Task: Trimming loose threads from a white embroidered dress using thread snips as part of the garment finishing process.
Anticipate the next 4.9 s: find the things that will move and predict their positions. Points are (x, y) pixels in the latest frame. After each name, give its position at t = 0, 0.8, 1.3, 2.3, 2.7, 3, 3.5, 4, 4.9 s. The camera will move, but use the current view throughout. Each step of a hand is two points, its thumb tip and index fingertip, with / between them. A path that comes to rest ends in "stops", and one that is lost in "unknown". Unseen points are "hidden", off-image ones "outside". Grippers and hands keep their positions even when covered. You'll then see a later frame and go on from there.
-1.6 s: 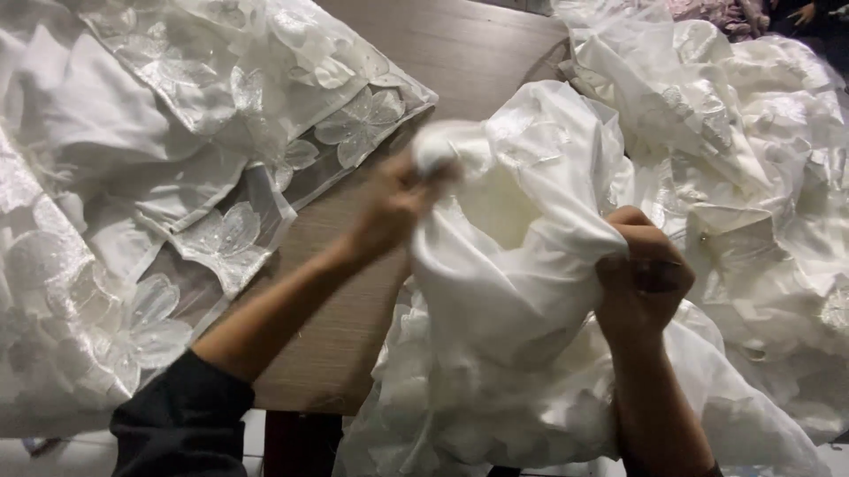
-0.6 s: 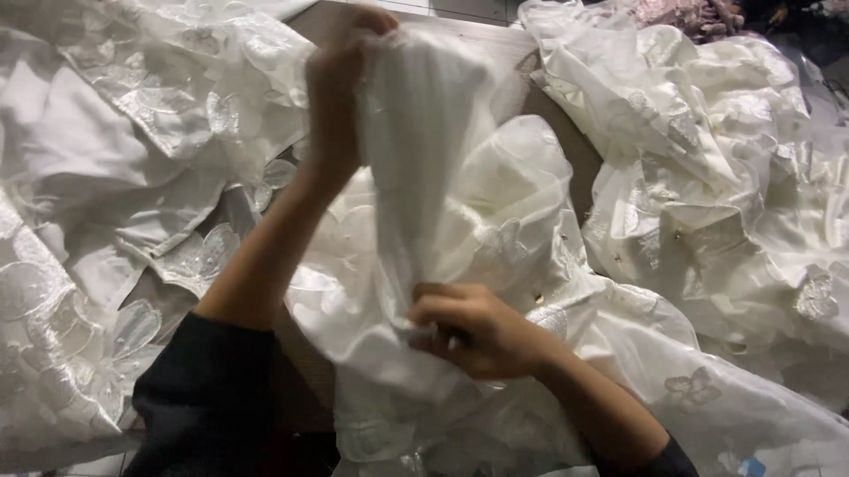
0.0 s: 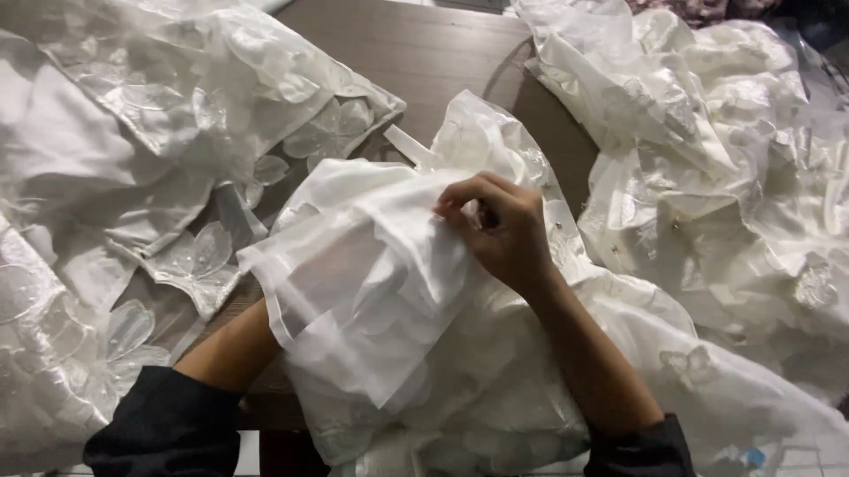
white embroidered dress: (444, 305) (430, 308) (438, 275) (448, 288) (471, 294) (457, 294) (459, 294) (440, 304) (438, 321)
dark metal thread snips: (486, 216) (516, 195) (543, 225) (595, 283) (572, 324) (550, 363) (497, 457) (441, 408) (463, 291)
left hand: (387, 231)/(400, 213) (345, 225)/(319, 160) (406, 269)/(396, 264) (237, 186)/(157, 149) (416, 255)/(419, 244) (310, 233)/(301, 252) (438, 325)/(441, 255) (409, 292)/(417, 278) (462, 265)/(449, 265)
right hand: (438, 203)/(441, 204) (473, 192)/(491, 170) (414, 322)/(418, 289) (556, 299)/(590, 286) (486, 387)/(472, 360) (425, 417)/(389, 416) (472, 419)/(456, 401) (469, 373)/(437, 353) (457, 310)/(465, 296)

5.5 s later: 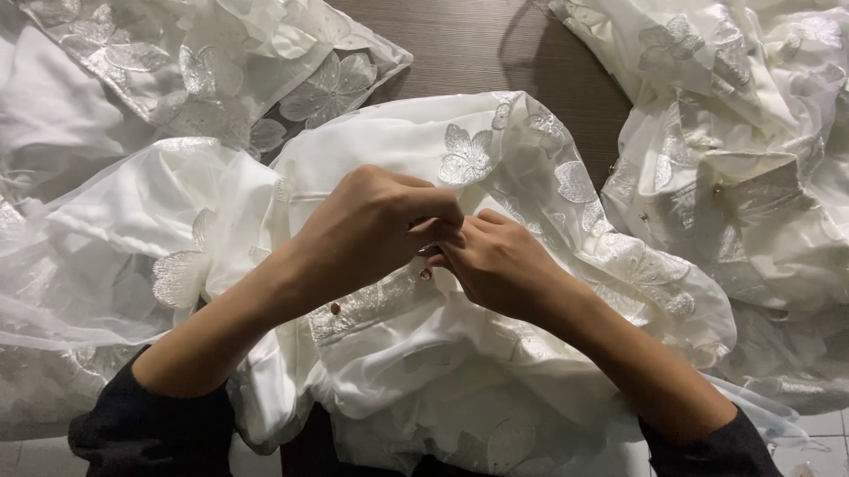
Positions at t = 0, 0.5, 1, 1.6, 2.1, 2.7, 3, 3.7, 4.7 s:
white embroidered dress: (438, 291) (443, 278) (461, 279) (456, 301) (447, 308) (455, 286) (463, 293) (447, 301) (449, 291)
dark metal thread snips: (432, 250) (480, 308) (495, 328) (498, 300) (462, 297) (505, 283) (493, 293) (465, 293) (463, 286)
left hand: (460, 232)/(444, 235) (231, 448)/(307, 387) (457, 324)/(432, 311) (464, 284)/(456, 287) (461, 277)/(452, 278) (429, 175)/(496, 141) (445, 302)/(436, 304) (457, 265)/(457, 278) (471, 240)/(475, 246)
right hand: (433, 254)/(432, 247) (463, 346)/(461, 298) (481, 329)/(480, 317) (487, 320)/(495, 298) (454, 304)/(463, 295) (499, 301)/(514, 290) (491, 311)/(498, 301) (468, 308)/(450, 278) (471, 295)/(475, 297)

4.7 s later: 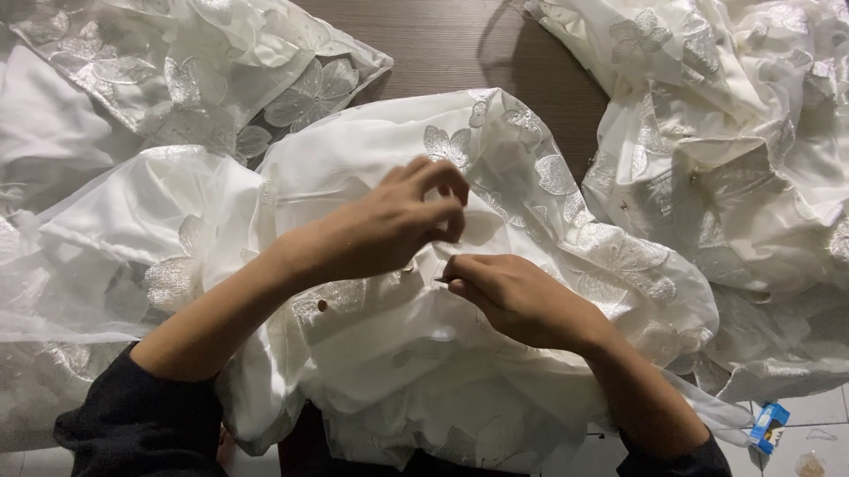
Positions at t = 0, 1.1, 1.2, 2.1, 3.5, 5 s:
white embroidered dress: (431, 285) (435, 298) (436, 293) (434, 279) (411, 284) (396, 304)
dark metal thread snips: (444, 280) (483, 302) (482, 294) (429, 393) (415, 353) (424, 285)
left hand: (449, 233)/(453, 239) (448, 293)/(438, 286) (441, 278)/(436, 273) (390, 244)/(373, 256) (381, 271)/(386, 287) (406, 256)/(415, 264)
right hand: (452, 287)/(457, 289) (453, 313)/(452, 281) (463, 317)/(468, 275) (443, 360)/(430, 332) (393, 358)/(400, 321) (420, 288)/(416, 295)

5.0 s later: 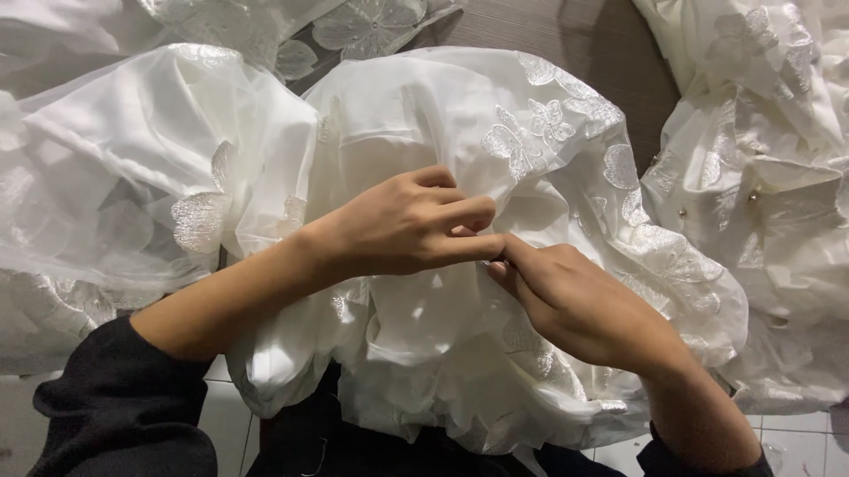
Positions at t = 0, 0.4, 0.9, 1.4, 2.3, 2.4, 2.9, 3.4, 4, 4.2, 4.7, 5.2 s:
white embroidered dress: (458, 278) (464, 252) (474, 259) (477, 251) (472, 259) (472, 260) (479, 260) (472, 268) (446, 276) (442, 265) (440, 273) (435, 274)
dark metal thread snips: (496, 264) (502, 262) (455, 334) (417, 326) (424, 324) (423, 324) (424, 325) (504, 277) (435, 233) (453, 233) (467, 232) (468, 233)
left hand: (487, 229)/(501, 240) (441, 154)/(437, 169) (451, 216)/(430, 223) (437, 164)/(441, 168) (390, 136)/(413, 147) (407, 147)/(418, 157) (427, 223)/(419, 218) (419, 261)/(407, 248) (431, 278)/(421, 260) (372, 290)/(347, 277) (348, 249)/(335, 220) (432, 248)/(419, 234)
right hand: (494, 266)/(482, 272) (492, 279)/(501, 274) (456, 340)/(455, 299) (444, 302)/(434, 282) (437, 309)/(441, 275) (431, 312)/(441, 278) (444, 313)/(441, 278) (470, 309)/(501, 264) (441, 243)/(447, 239) (448, 244)/(456, 232) (454, 255)/(462, 217) (434, 252)/(461, 223)

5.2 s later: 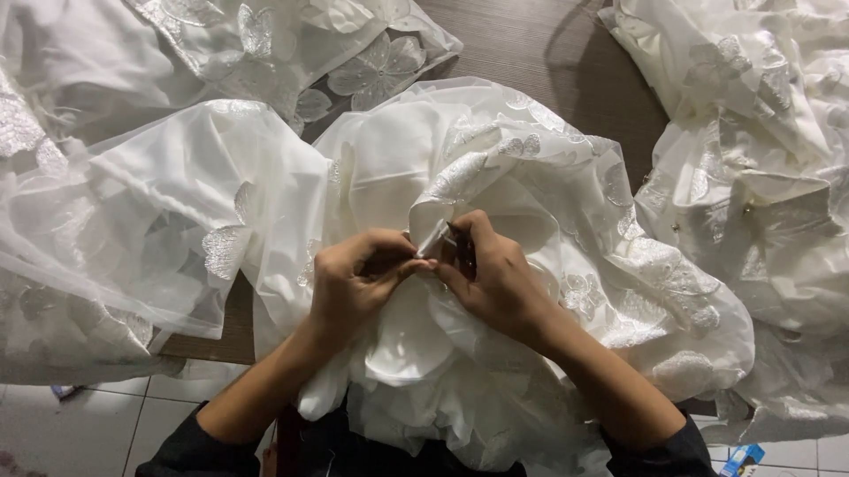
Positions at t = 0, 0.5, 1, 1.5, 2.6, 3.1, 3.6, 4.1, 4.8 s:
white embroidered dress: (431, 285) (428, 290) (439, 255) (454, 249) (462, 251) (426, 291) (433, 292) (464, 248) (463, 274)
dark metal thread snips: (462, 248) (447, 275) (421, 272) (448, 306) (431, 302) (447, 273) (432, 262) (423, 287) (515, 224)
left hand: (425, 259)/(413, 247) (405, 268)/(406, 264) (421, 284)/(416, 280) (435, 209)/(427, 203) (423, 236)/(400, 221) (395, 245)/(396, 251) (419, 268)/(413, 271) (334, 295)/(327, 296) (440, 212)/(448, 205)
right hand: (431, 266)/(455, 239) (447, 286)/(451, 268) (429, 281)/(431, 281) (423, 292)/(430, 258) (423, 292)/(411, 272) (425, 283)/(438, 262) (429, 270)/(439, 259) (413, 298)/(440, 288) (509, 202)/(496, 188)

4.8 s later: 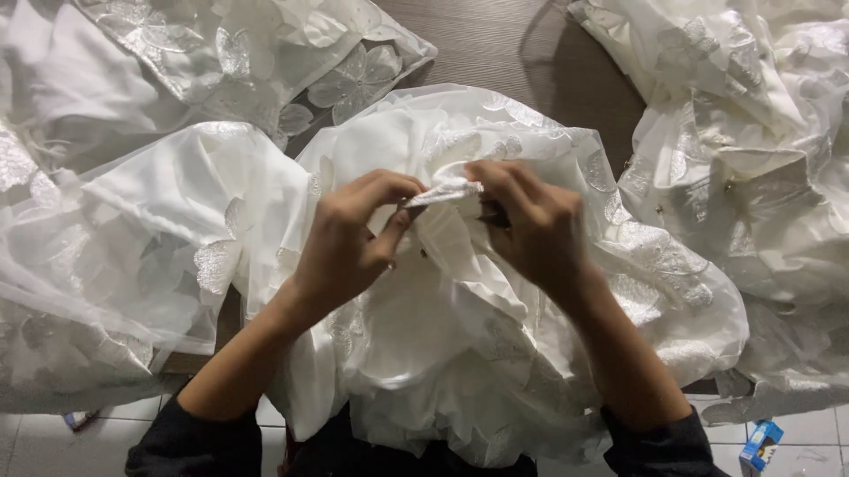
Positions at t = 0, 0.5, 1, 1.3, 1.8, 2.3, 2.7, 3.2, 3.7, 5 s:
white embroidered dress: (444, 265) (442, 263) (461, 257) (471, 257) (470, 264) (462, 261) (461, 264) (470, 262) (474, 263) (466, 260)
dark metal thread snips: (491, 212) (520, 171) (514, 180) (506, 186) (497, 193) (469, 213) (469, 203) (504, 197) (504, 199) (473, 197)
left hand: (416, 206)/(422, 199) (403, 192)/(424, 199) (445, 179)/(445, 197) (442, 174)/(439, 187) (440, 206)/(438, 206) (434, 193)/(427, 189) (433, 196)/(422, 193) (466, 329)/(422, 306) (461, 196)/(460, 198) (453, 216)/(449, 218)
right hand: (484, 191)/(468, 178) (487, 170)/(476, 147) (479, 186)/(472, 154) (474, 194)/(463, 160) (467, 201)/(458, 170) (458, 235)/(468, 213) (459, 219)/(467, 196) (465, 196)/(457, 193) (471, 201)/(456, 204) (467, 206)/(481, 202)

